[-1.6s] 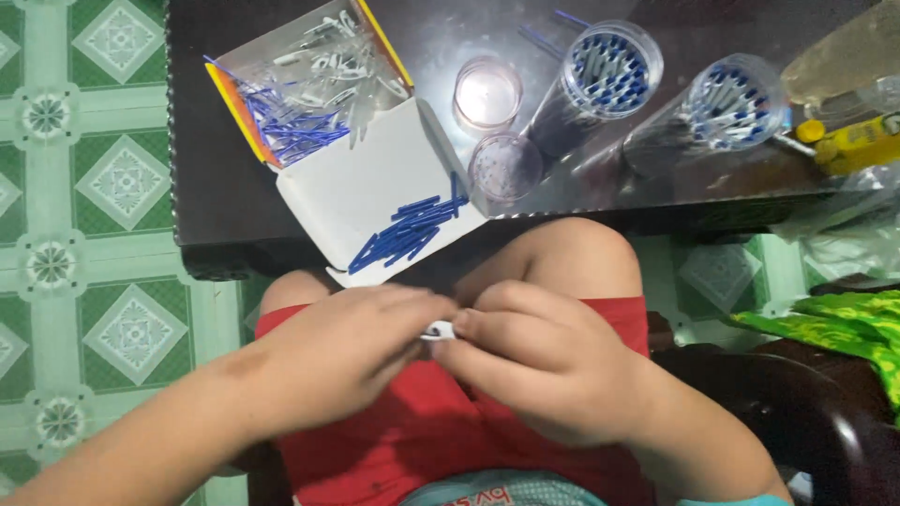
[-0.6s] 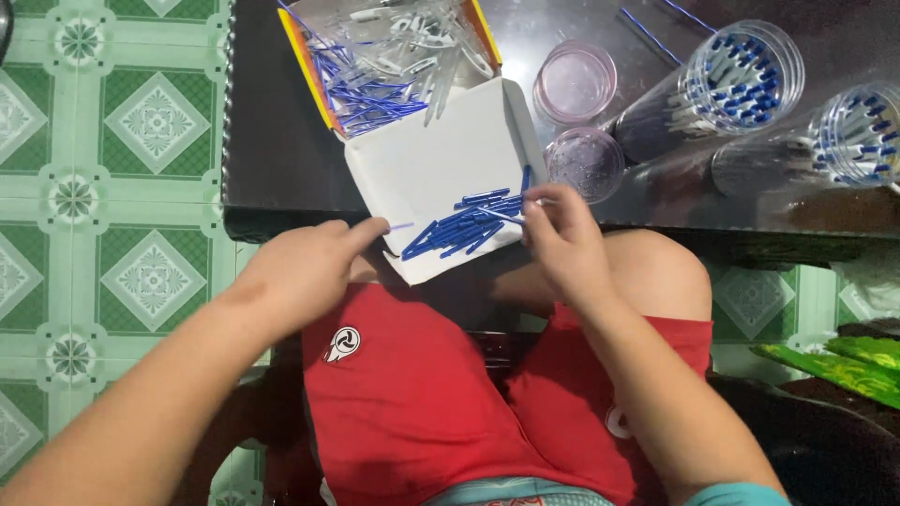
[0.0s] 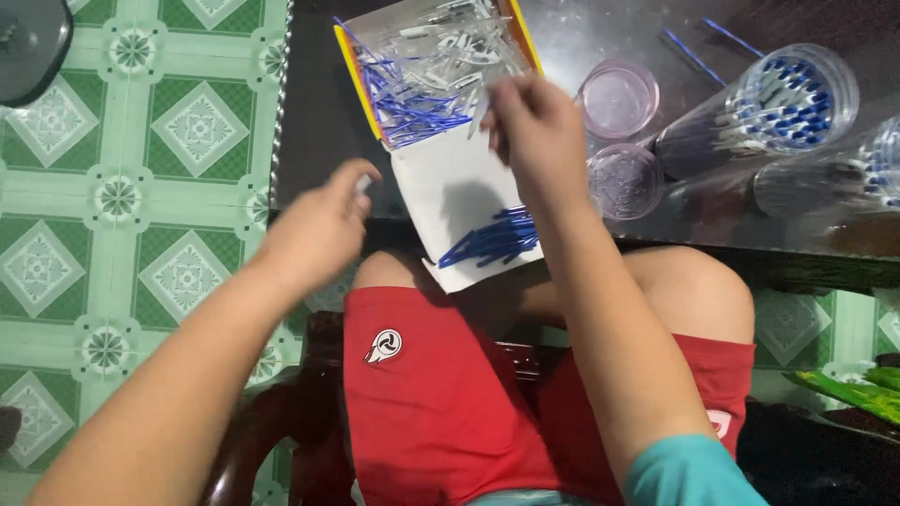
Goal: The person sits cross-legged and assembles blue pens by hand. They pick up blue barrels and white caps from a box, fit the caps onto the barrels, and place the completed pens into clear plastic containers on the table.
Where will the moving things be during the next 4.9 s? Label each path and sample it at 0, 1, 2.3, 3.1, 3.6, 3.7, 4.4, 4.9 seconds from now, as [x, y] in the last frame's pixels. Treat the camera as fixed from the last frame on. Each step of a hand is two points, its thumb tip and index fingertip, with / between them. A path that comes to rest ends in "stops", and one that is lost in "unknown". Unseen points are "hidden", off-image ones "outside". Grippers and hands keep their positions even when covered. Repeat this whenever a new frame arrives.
clear pen barrel with white clip: hidden hidden outside [428, 243] [333, 284] [334, 299] [414, 253] [429, 245]
left hand: [363, 204]/[377, 186] [457, 83]/[464, 77] [771, 252]/[858, 187] [404, 282]/[457, 237] [436, 293]/[443, 284] [436, 294]/[437, 279] [369, 265]/[372, 269] [388, 280]/[427, 230]
right hand: [491, 96]/[483, 107] [616, 183]/[613, 162] outside [568, 249]/[592, 277] [497, 225]/[460, 239] [455, 233]/[437, 259] [451, 240]/[451, 268] [481, 234]/[471, 230]

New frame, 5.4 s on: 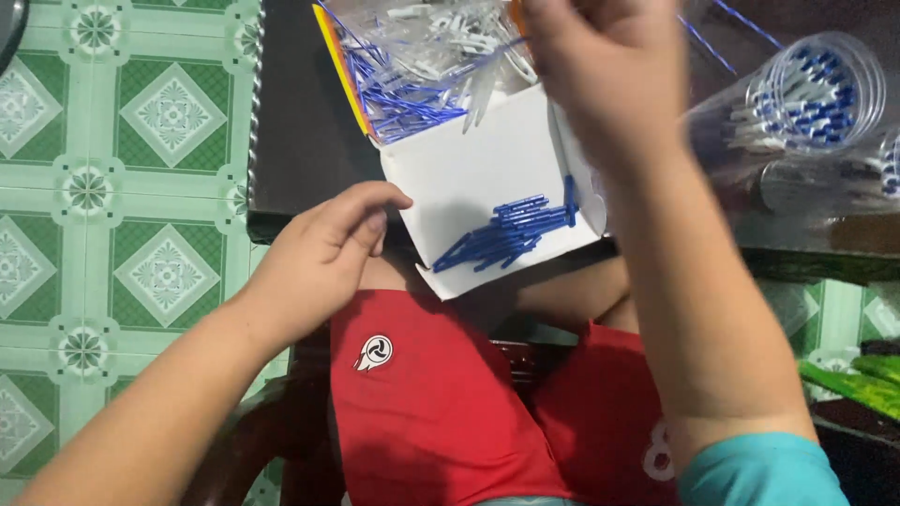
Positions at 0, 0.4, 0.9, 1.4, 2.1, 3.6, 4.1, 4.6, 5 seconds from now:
clear pen barrel with white clip: [422, 247] [423, 240] [423, 269] hidden hidden hidden hidden hidden hidden
clear pen barrel with white clip: hidden hidden hidden hidden hidden outside [619, 404] [482, 320] [469, 297]
blue pen plunger: hidden hidden hidden hidden hidden hidden hidden [528, 298] [517, 250]
left hand: [379, 223]/[407, 209] [410, 257]/[421, 198] [508, 288]/[513, 285] [455, 84]/[469, 61] [630, 303]/[655, 278] outside [556, 433]/[638, 392] [489, 341]/[525, 304] [430, 288]/[454, 261]
right hand: [518, 3]/outside [433, 179]/[395, 205] [530, 260]/[529, 270] [607, 195]/[609, 163] [887, 158]/outside outside [657, 397]/[658, 429] [539, 283]/[546, 313] [528, 237]/[544, 261]

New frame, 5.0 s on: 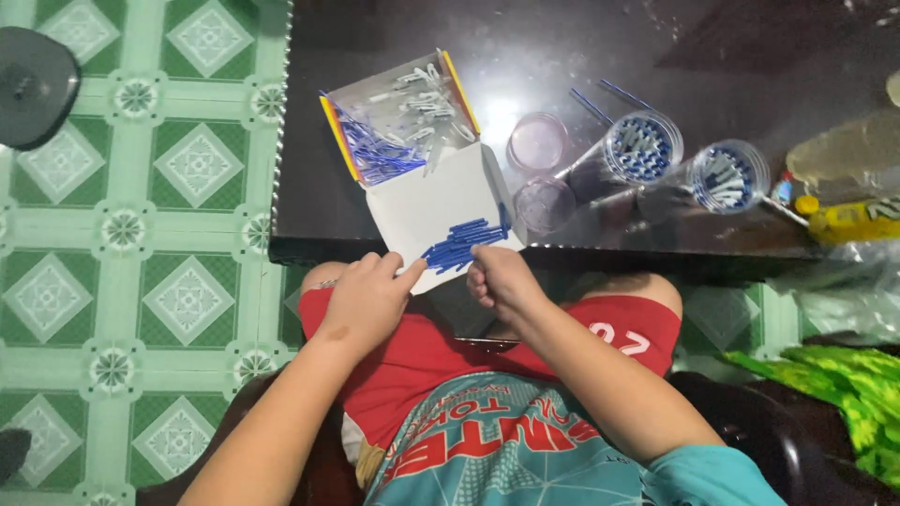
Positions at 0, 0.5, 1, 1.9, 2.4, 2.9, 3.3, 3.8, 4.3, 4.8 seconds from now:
clear pen barrel with white clip: [428, 290] [417, 272] [340, 234] [334, 303] hidden hidden hidden hidden hidden hidden
clear pen barrel with white clip: hidden hidden hidden hidden hidden hidden hidden hidden [529, 342] [534, 368]
left hand: [403, 286]/[418, 267] [415, 273]/[424, 263] [339, 233]/[346, 221] [403, 303]/[407, 293] [419, 167]/[428, 149] [462, 203]/[473, 173] [436, 295]/[440, 284] [434, 312]/[440, 297] [496, 338]/[508, 329] [527, 379]/[516, 369]
right hand: [469, 249]/[479, 264] [433, 267]/[429, 249] [414, 155]/[405, 140] [412, 275]/[413, 297] [525, 216]/[526, 202] [739, 178]/[731, 174] [692, 184]/[681, 176] [748, 192]/[739, 186] [596, 341]/[601, 351] [585, 365]/[563, 360]

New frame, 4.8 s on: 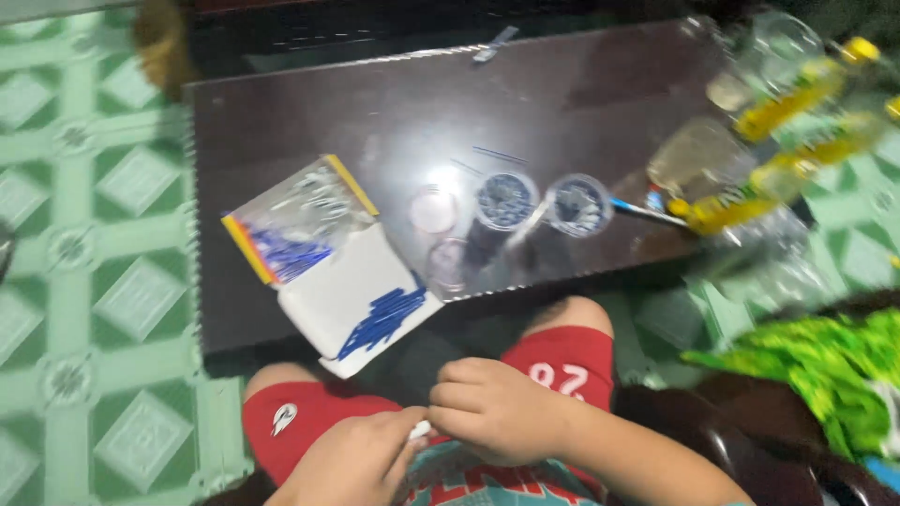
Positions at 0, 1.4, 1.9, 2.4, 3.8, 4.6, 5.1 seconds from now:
clear pen barrel with white clip: [419, 430] [381, 406] [346, 370] [263, 397] [335, 353] [248, 405] [253, 407]
left hand: [425, 442]/[419, 434] [371, 420]/[387, 404] [336, 392]/[359, 361] [343, 378]/[356, 358] [329, 356]/[338, 349] [321, 358]/[323, 361] [327, 379]/[339, 365]
right hand: [444, 417]/[433, 417] [396, 403]/[394, 383] [368, 342]/[386, 376] [355, 346]/[379, 366] [355, 331]/[353, 337] [316, 332]/[306, 351] [323, 344]/[314, 359]

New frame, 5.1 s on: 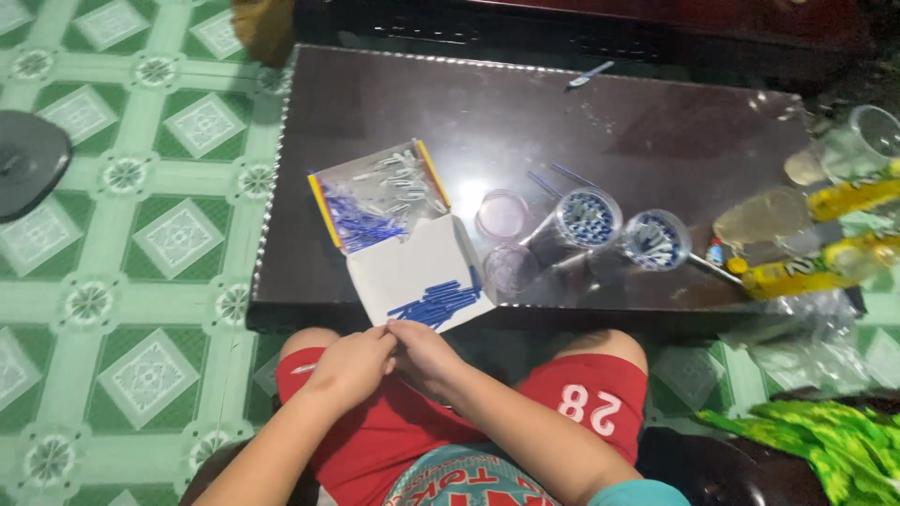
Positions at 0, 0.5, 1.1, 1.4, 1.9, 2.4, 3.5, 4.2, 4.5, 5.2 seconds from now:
clear pen barrel with white clip: hidden hidden hidden hidden hidden hidden hidden [506, 403] [493, 430] [408, 346]
left hand: [381, 358]/[392, 347] [385, 356]/[391, 344] [393, 362]/[399, 347] [419, 341]/[409, 340] [399, 243]/[410, 225] [410, 230]/[428, 207] [422, 364]/[429, 338] [478, 419]/[502, 408] [493, 441]/[491, 457] [403, 362]/[428, 339]
right hand: [384, 323]/[374, 335] [389, 322]/[377, 338] [392, 332]/[394, 341] [466, 285]/[464, 304] [547, 242]/[545, 233] [657, 219]/[647, 211] [637, 237]/[621, 225] [553, 408]/[537, 397] [521, 432]/[521, 439] [437, 322]/[447, 349]

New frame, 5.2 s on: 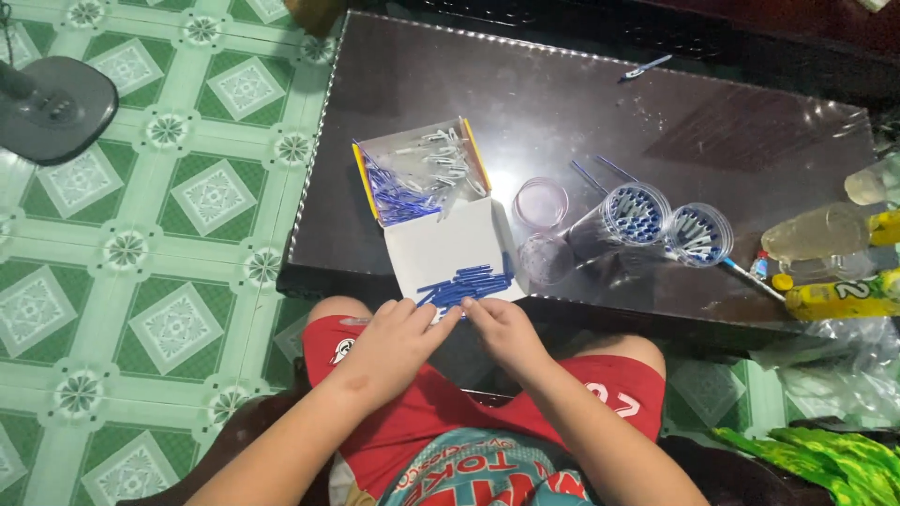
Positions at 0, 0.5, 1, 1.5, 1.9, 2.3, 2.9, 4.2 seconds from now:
clear pen barrel with white clip: [439, 316] [431, 311] [354, 341] [434, 315] [414, 301] [413, 296] [399, 312] hidden
thin blue ink refill: hidden hidden hidden [446, 309] [487, 273] [526, 239] hidden hidden
blue pen plunger: [463, 313] [477, 311] [486, 287] hidden hidden hidden hidden hidden
left hand: [433, 331]/[459, 311] [425, 319]/[453, 302] [434, 322]/[443, 310] [438, 312]/[438, 331] [417, 294]/[429, 296] [411, 288]/[424, 287] [395, 277]/[403, 262] [432, 299]/[437, 296]
right hand: [469, 297]/[476, 324] [489, 290]/[506, 321] [488, 293]/[496, 278] [450, 314]/[441, 306] [480, 274]/[468, 265] [556, 248]/[553, 248] [425, 234]/[425, 217] [457, 196]/[463, 196]

